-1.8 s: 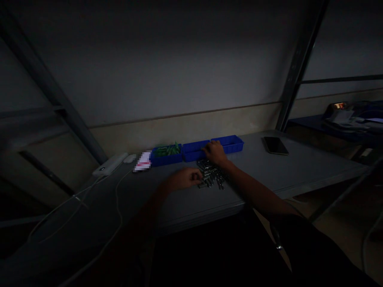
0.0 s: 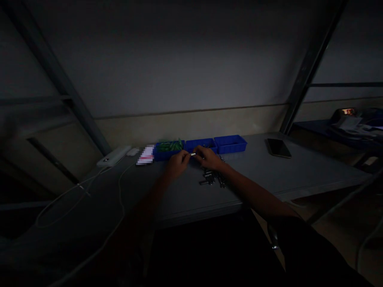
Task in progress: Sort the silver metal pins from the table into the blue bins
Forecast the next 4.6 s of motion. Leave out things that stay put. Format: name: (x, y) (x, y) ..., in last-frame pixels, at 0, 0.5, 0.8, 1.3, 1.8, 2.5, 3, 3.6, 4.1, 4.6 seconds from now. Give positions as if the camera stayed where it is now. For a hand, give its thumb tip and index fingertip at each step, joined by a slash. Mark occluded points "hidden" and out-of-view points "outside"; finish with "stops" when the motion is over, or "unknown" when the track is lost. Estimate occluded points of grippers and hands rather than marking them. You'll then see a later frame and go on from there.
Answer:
left hand: (190, 156)/(190, 158) (190, 157)/(191, 155) (190, 156)/(190, 154) (189, 153)/(190, 157) (198, 169)/(203, 166) (193, 163)/(192, 165) (190, 156)/(190, 156) stops
right hand: (194, 157)/(193, 155) (192, 156)/(194, 159) (192, 156)/(192, 156) (190, 156)/(191, 154) (204, 145)/(206, 148) (194, 154)/(197, 154) (192, 158)/(192, 159) (193, 156)/(193, 156) (192, 156)/(192, 155) (193, 155)/(193, 159)

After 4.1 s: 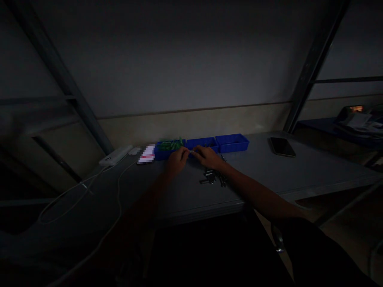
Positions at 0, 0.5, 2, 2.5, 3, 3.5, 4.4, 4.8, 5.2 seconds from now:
left hand: (189, 152)/(189, 154) (189, 152)/(190, 156) (198, 165)/(201, 161) (195, 159)/(195, 159) (194, 153)/(194, 155) (195, 158)/(195, 160) (195, 166)/(197, 163) (194, 155)/(194, 153) (191, 152)/(192, 153)
right hand: (192, 153)/(192, 152) (193, 153)/(194, 156) (206, 144)/(208, 145) (195, 151)/(196, 154) (192, 158)/(193, 153) (192, 161)/(196, 157) (197, 154)/(199, 153) (196, 152)/(198, 157) (195, 154)/(194, 149)

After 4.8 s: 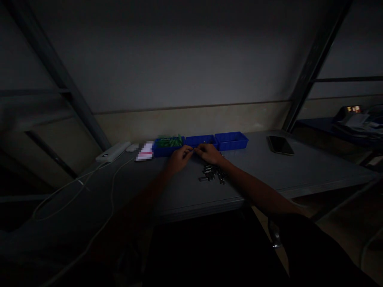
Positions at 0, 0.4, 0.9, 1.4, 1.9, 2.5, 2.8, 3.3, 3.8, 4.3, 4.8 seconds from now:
silver metal pin: hidden hidden hidden (198, 157) (192, 149) (193, 148) (193, 150) (191, 150) (193, 150) (194, 148) (194, 147)
left hand: (193, 153)/(193, 150) (190, 149)/(191, 151) (196, 157)/(199, 155) (196, 158)/(196, 157) (191, 148)/(191, 149) (191, 147)/(192, 155) (191, 149)/(191, 157) (189, 150)/(189, 160) (191, 149)/(192, 156) (192, 150)/(193, 149) (193, 150)/(193, 148)
right hand: (195, 149)/(197, 154) (194, 152)/(193, 146) (203, 141)/(205, 143) (205, 143)/(207, 144) (194, 155)/(194, 150) (195, 152)/(194, 151) (195, 153)/(195, 153) (194, 156)/(193, 155) (194, 153)/(194, 154) (194, 150)/(196, 154) (194, 149)/(197, 152)

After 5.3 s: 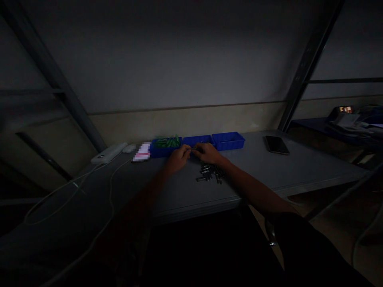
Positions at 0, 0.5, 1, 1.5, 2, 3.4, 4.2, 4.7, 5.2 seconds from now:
silver metal pin: hidden hidden (194, 156) (191, 149) (190, 148) (192, 148) (192, 147) (190, 146) (195, 148)
left hand: (190, 151)/(192, 150) (197, 161)/(199, 159) (193, 159)/(194, 159) (188, 149)/(189, 151) (190, 150)/(190, 148) (190, 149)/(191, 148) (190, 150)/(191, 146) (190, 148)/(190, 148) (193, 153)/(194, 155)
right hand: (193, 151)/(194, 151) (205, 143)/(207, 143) (204, 143)/(204, 150) (194, 152)/(192, 147) (193, 148)/(194, 151) (192, 151)/(192, 151) (193, 147)/(194, 153) (191, 149)/(192, 151) (195, 146)/(197, 148)

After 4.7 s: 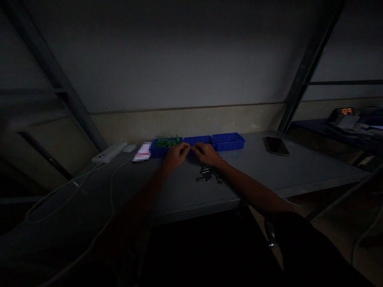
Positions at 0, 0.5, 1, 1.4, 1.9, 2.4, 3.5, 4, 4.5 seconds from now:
silver metal pin: hidden hidden hidden (192, 156) (191, 150) stops
left hand: (190, 148)/(191, 148) (193, 154)/(194, 156) (198, 166)/(198, 165) (191, 156)/(191, 157) (189, 150)/(190, 152) (189, 148)/(189, 153) (190, 150)/(190, 147) stops
right hand: (192, 149)/(192, 151) (196, 146)/(197, 148) (203, 143)/(205, 144) (194, 151)/(193, 151) (191, 151)/(193, 153) (191, 151)/(191, 147) (192, 148)/(192, 152) (192, 148)/(191, 149) (192, 150)/(191, 144)

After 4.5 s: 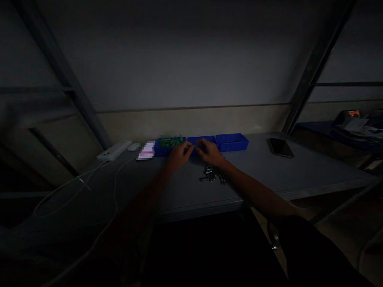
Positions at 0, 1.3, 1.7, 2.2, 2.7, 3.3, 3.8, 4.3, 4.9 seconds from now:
silver metal pin: hidden hidden hidden hidden hidden (198, 163) (196, 151) stops
left hand: (194, 148)/(193, 147) (194, 149)/(194, 146) (193, 147)/(194, 149) (192, 147)/(193, 151) (199, 158)/(203, 155) (199, 163)/(198, 162) (193, 151)/(193, 153) stops
right hand: (196, 149)/(195, 144) (196, 147)/(195, 149) (196, 149)/(195, 147) (195, 149)/(195, 146) (207, 142)/(209, 144) (201, 145)/(202, 146) (197, 154)/(196, 151) (198, 151)/(197, 151) (199, 150)/(198, 151)

